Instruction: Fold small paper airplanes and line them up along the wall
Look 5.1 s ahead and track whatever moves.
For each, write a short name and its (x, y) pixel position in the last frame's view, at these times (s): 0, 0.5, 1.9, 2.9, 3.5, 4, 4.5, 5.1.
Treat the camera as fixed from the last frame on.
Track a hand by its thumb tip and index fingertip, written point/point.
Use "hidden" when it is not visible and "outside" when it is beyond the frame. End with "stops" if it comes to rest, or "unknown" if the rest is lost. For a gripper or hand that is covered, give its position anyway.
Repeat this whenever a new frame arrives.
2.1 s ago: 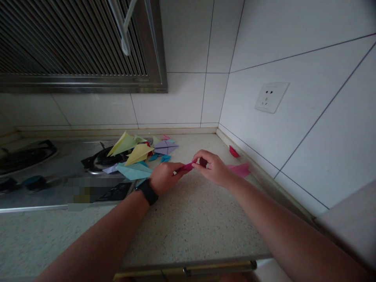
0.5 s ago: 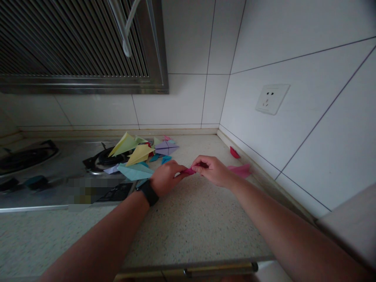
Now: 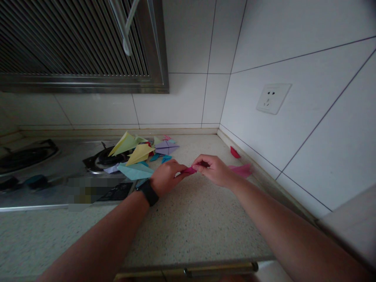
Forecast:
left hand: (190, 174)/(192, 173) (191, 177)/(195, 176) (189, 168)/(189, 172) (189, 169)/(188, 169) (189, 171)/(188, 171) (186, 165)/(185, 167) (188, 168)/(187, 170) (189, 170)/(188, 172)

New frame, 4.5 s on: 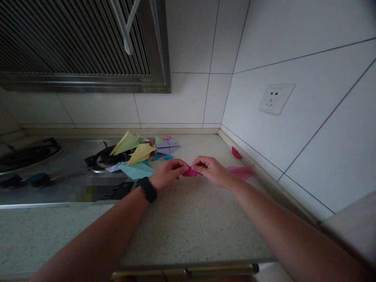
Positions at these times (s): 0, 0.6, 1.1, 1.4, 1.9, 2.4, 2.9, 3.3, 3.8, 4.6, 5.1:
small magenta folded paper boat: (190, 172) (190, 173) (191, 170) (193, 166) (193, 166) (190, 168) (190, 167) (189, 170) (186, 167) (188, 168) (188, 162)
left hand: (189, 168)/(188, 170) (190, 170)/(189, 172) (191, 170)/(191, 171) (190, 171)/(188, 171) (190, 172)/(188, 173) (191, 175)/(188, 176) (190, 173)/(188, 174) (190, 177)/(189, 178) (189, 172)/(187, 172) (188, 173)/(188, 172) (184, 165)/(185, 164)
right hand: (192, 168)/(193, 170) (191, 168)/(193, 171) (192, 166)/(194, 169) (191, 171)/(192, 170) (191, 173)/(196, 174) (192, 173)/(194, 172) (192, 172)/(195, 173) (193, 175)/(193, 177) (193, 168)/(193, 170) (195, 163)/(196, 168) (192, 164)/(192, 158)

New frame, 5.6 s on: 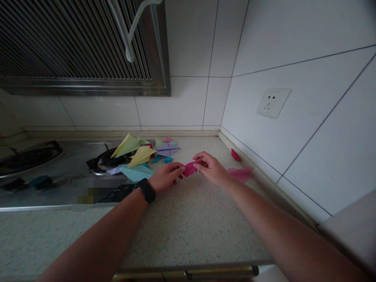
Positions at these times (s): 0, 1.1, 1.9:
small magenta folded paper boat: (190, 168) (186, 159) (191, 157)
left hand: (186, 168)/(187, 174) (183, 163)/(185, 167) (191, 172)/(197, 164)

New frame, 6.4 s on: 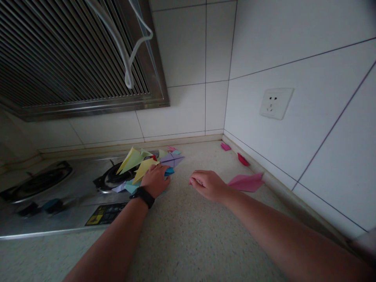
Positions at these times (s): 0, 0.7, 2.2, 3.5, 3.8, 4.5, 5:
small blue folded paper boat: (169, 172) (176, 176) (187, 178) (186, 178) (187, 176) (189, 175) (186, 182)
left hand: (168, 177)/(171, 167) (171, 175)/(173, 172) (185, 179)/(184, 182) (185, 179)/(181, 181) (185, 180)/(181, 181) (185, 180)/(184, 180) (186, 182)/(184, 183)
right hand: (192, 181)/(191, 185) (194, 180)/(191, 179) (188, 177)/(189, 179) (189, 172)/(192, 178) (191, 170)/(193, 175) (192, 171)/(194, 175) (187, 176)/(190, 179)

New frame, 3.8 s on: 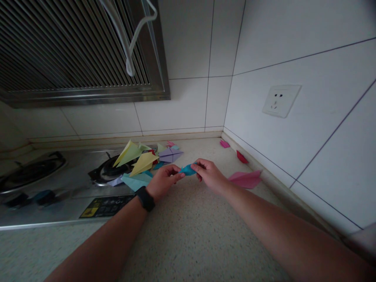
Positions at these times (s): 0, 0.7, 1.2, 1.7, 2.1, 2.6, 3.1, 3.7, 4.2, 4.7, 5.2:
small blue folded paper boat: (188, 170) (189, 170) (187, 176) (187, 180) (187, 183) (186, 186) (187, 189) stops
left hand: (185, 175)/(181, 176) (185, 174)/(184, 174) (186, 177)/(184, 178) (189, 179)/(188, 181) (189, 182)/(185, 185) (191, 185)/(193, 193) (193, 188)/(195, 196) (192, 188)/(197, 195) (194, 190)/(197, 197) (195, 191)/(199, 195) (194, 187)/(194, 195)
right hand: (191, 165)/(193, 170) (192, 166)/(194, 170) (188, 170)/(190, 174) (187, 173)/(194, 180) (187, 173)/(190, 184) (186, 176)/(191, 186) (186, 178)/(192, 187) (185, 178)/(190, 187) (185, 178)/(190, 185) (186, 179)/(189, 183) (187, 179)/(194, 188)

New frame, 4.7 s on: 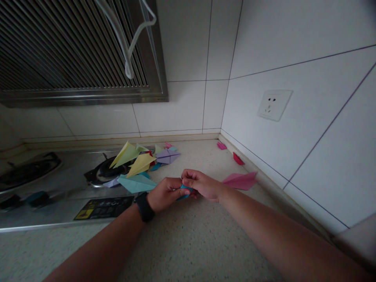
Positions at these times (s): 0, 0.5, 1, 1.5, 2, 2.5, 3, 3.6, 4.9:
small blue folded paper boat: (186, 191) (183, 192) (183, 189) (185, 184) (187, 178) (188, 174) (188, 174) (188, 175) (183, 173)
left hand: (191, 192)/(195, 196) (190, 188)/(190, 196) (190, 189)/(190, 196) (188, 184)/(186, 187) (185, 179)/(182, 183) (184, 177)/(182, 182) (185, 178)/(182, 183) (184, 178)/(180, 181) (183, 176)/(182, 180)
right hand: (182, 180)/(186, 184) (183, 181)/(190, 189) (183, 184)/(194, 189) (185, 179)/(195, 185) (188, 172)/(197, 180) (187, 174)/(191, 179) (186, 171)/(190, 178) (187, 172)/(192, 178) (188, 175)/(190, 182)

